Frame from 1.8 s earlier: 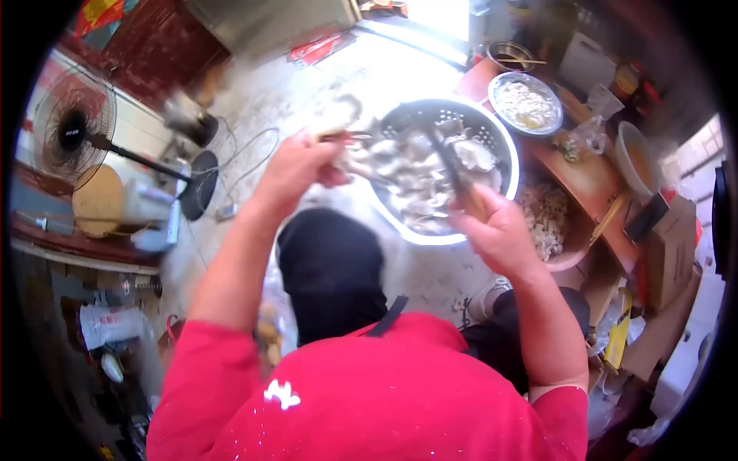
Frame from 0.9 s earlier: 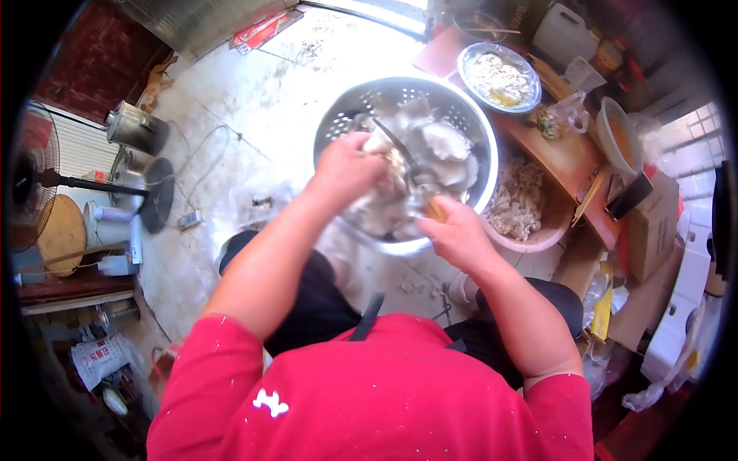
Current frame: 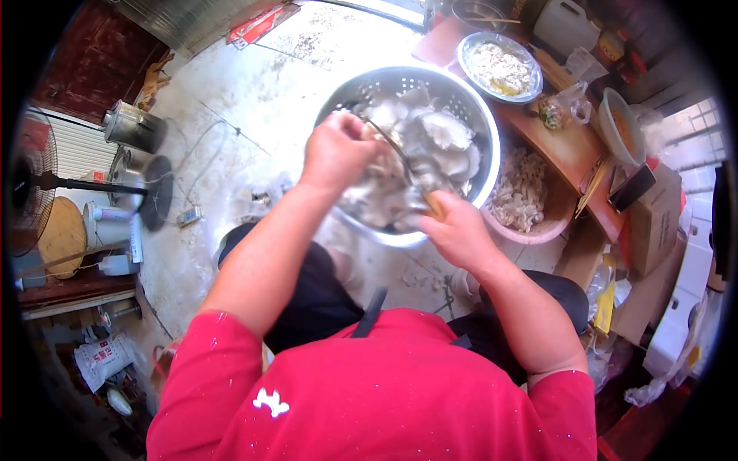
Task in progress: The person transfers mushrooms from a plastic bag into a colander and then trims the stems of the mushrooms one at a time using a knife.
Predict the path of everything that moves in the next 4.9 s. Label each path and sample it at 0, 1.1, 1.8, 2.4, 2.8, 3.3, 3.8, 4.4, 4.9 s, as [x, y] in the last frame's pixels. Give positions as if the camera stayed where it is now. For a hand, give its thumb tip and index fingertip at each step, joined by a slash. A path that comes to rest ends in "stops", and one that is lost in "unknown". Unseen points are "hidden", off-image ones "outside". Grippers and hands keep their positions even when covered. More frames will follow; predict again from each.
curved knife with wooden handle: [407, 166] [419, 166] [419, 169] [407, 171] [409, 171] [421, 168] [422, 162] stops
oyster mushroom cluster: [371, 138] [392, 143] [386, 152] [367, 140] [371, 141] [368, 122] [377, 124] [395, 128] [400, 132]
left hand: [374, 150]/[361, 139] [389, 154]/[378, 142] [379, 161]/[370, 150] [357, 146]/[357, 139] [361, 148]/[359, 143] [349, 122]/[352, 112] [365, 112]/[370, 104] [377, 112]/[384, 115] [381, 117]/[389, 121]
right hand: [415, 218]/[422, 210] [417, 199]/[423, 197] [416, 203]/[422, 203] [424, 218]/[430, 215] [429, 214]/[434, 210] [432, 210]/[437, 208] [423, 204]/[424, 202] [420, 202]/[426, 193] [425, 195]/[432, 186]

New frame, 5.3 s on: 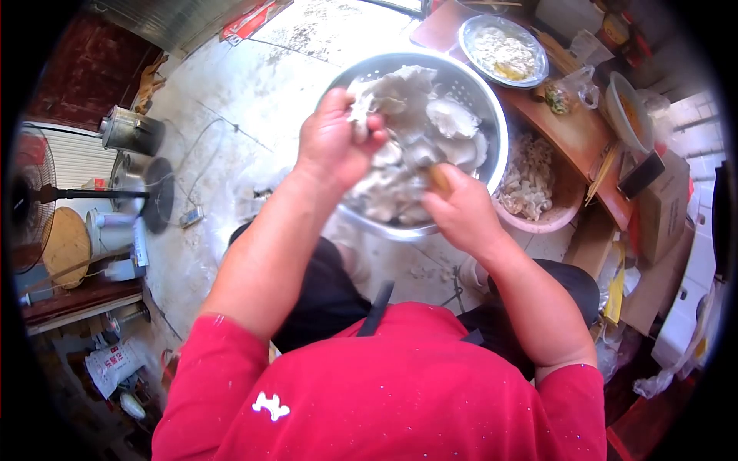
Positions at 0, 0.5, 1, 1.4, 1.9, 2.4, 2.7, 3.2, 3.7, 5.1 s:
oyster mushroom cluster: [390, 101] [382, 93] [395, 106] [384, 97] [382, 97] [385, 99] [386, 102] [374, 91] [394, 94] [410, 115]
left hand: [350, 94]/[364, 96] [349, 98]/[363, 92] [364, 104]/[377, 103] [355, 99]/[367, 97] [361, 102]/[362, 95] [355, 99]/[368, 100] [360, 103]/[374, 101] [356, 108]/[353, 99] [374, 117]/[368, 104] [395, 129]/[392, 118]
right hand: [425, 192]/[432, 184] [425, 200]/[432, 191] [437, 192]/[445, 182] [437, 194]/[444, 184] [437, 195]/[441, 188] [435, 199]/[440, 189] [439, 195]/[446, 187] [437, 194]/[442, 186] [431, 195]/[434, 186] [426, 193]/[428, 197]

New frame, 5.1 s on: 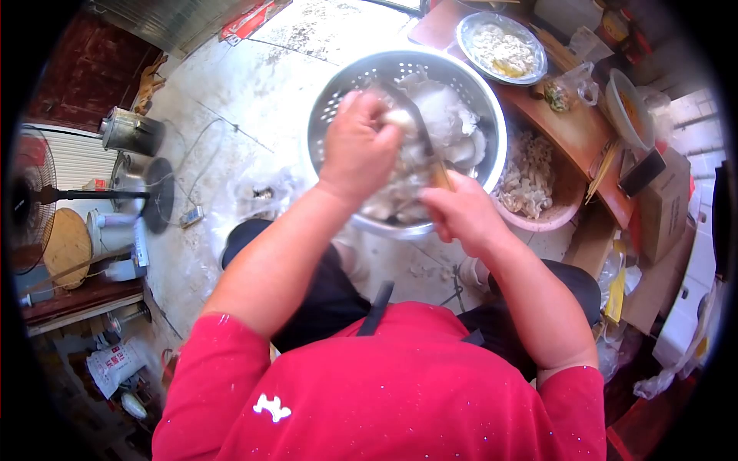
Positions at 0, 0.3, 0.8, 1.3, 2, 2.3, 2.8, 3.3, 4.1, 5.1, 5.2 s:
curved knife with wooden handle: [426, 141] [419, 152] [415, 154] [422, 151] [422, 144] [428, 138] [415, 151] [418, 156] [413, 164] [564, 87] [533, 80]
oyster mushroom cluster: [406, 113] [395, 106] [388, 108] [370, 109] [377, 114] [398, 125] [380, 111] [381, 110] [375, 107] hidden hidden
left hand: [391, 127]/[388, 116] [372, 116]/[367, 110] [368, 117]/[363, 109] [354, 111]/[353, 100] [365, 125]/[371, 100] [388, 144]/[402, 125] [363, 119]/[359, 95] [360, 117]/[359, 94] [357, 114]/[361, 94] [456, 105]/[458, 90] [358, 80]/[376, 61]
right hand: [423, 191]/[424, 195] [417, 204]/[421, 208] [414, 204]/[417, 208] [421, 199]/[420, 197] [422, 195]/[422, 194] [425, 191]/[424, 196] [413, 199]/[417, 207] [417, 209]/[416, 218] [413, 212]/[405, 223] [516, 179]/[502, 159] [489, 180]/[476, 160]

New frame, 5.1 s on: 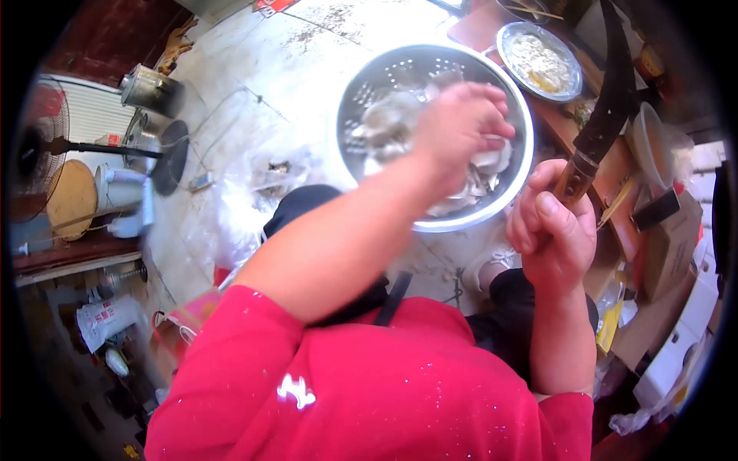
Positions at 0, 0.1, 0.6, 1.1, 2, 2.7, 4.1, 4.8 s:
curved knife with wooden handle: [607, 115] [579, 102] [433, 80] [390, 71] [391, 91] [388, 118] [573, 121] [474, 133]
oyster mushroom cluster: hidden hidden hidden hidden hidden [252, 165] [488, 147] [431, 77]
clear plastic bag: [263, 190] [263, 190] [272, 202] [271, 186] [283, 196] [264, 198] [248, 174] [248, 174]
left hand: [495, 110]/[498, 95] [404, 68]/[424, 51] [295, 214]/[295, 210] [287, 117]/[286, 114] [316, 171]/[319, 176] [261, 182]/[257, 180] [461, 132]/[469, 128] [397, 70]/[421, 70]
right hand: [546, 196]/[535, 173] [520, 192]/[510, 169] [399, 180]/[409, 165] [366, 154]/[382, 145] [366, 164]/[380, 159] [367, 199]/[375, 187] [554, 164]/[543, 153] [464, 177]/[473, 167]

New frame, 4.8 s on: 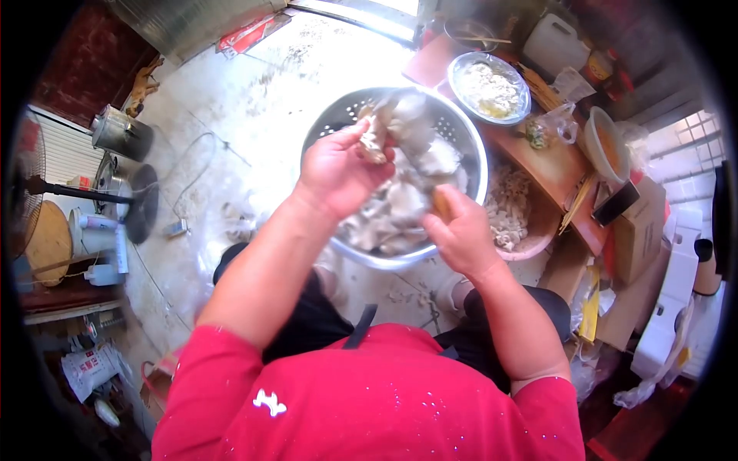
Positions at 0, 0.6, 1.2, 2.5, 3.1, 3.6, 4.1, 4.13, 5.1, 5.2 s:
curved knife with wooden handle: [431, 173] [432, 179] [431, 175] [424, 175] [419, 177] [414, 179] [418, 185] stops
oyster mushroom cluster: [390, 127] [410, 153] [370, 118] [398, 157] [364, 123] [368, 129] [387, 150] [387, 151] [380, 144] [378, 142]
left hand: [360, 123]/[381, 121] [393, 146]/[406, 148] [368, 130]/[357, 122] [387, 157]/[401, 143] [351, 128]/[345, 124] [364, 141]/[358, 129] [383, 168]/[383, 154] [382, 167]/[382, 154] [363, 147]/[369, 141] [360, 145]/[367, 139]
right hand: [425, 213]/[433, 203] [431, 213]/[435, 201] [431, 210]/[433, 207] [423, 219]/[425, 221] [427, 226]/[427, 220] [426, 229]/[429, 223] [432, 227]/[433, 217] stops

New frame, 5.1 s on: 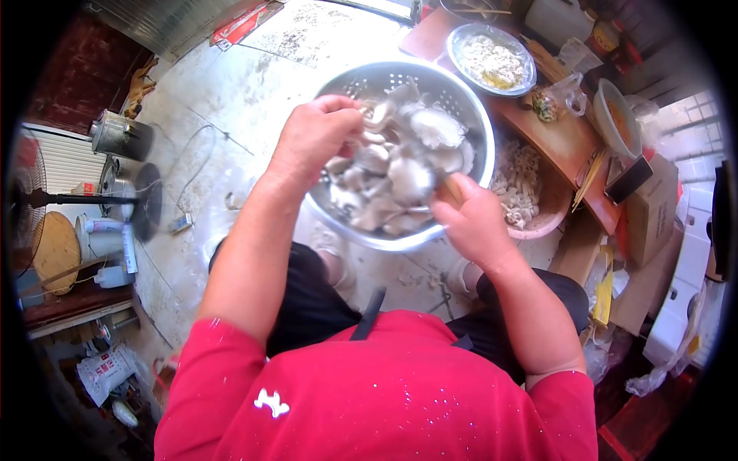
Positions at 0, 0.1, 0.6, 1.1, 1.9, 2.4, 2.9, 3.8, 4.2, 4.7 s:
oyster mushroom cluster: [374, 118] [372, 116] [372, 110] [378, 115] [373, 106] [355, 113] [365, 128] [385, 138] [372, 128] [366, 125]
left hand: [356, 122]/[362, 116] [352, 120]/[361, 114] [345, 109]/[352, 105] [372, 111]/[369, 97] [351, 103]/[351, 94] [359, 127]/[348, 106] [361, 142]/[355, 113] [375, 153]/[385, 127] [370, 147]/[369, 129] [382, 142]/[369, 122]
right hand: [437, 199]/[443, 194] [435, 203]/[439, 196] [433, 202]/[436, 196] [433, 205]/[434, 198] [426, 210]/[430, 205] [436, 208]/[437, 202] [444, 213]/[447, 206] [439, 212]/[441, 210] [448, 205]/[451, 201] [446, 208]/[449, 203]

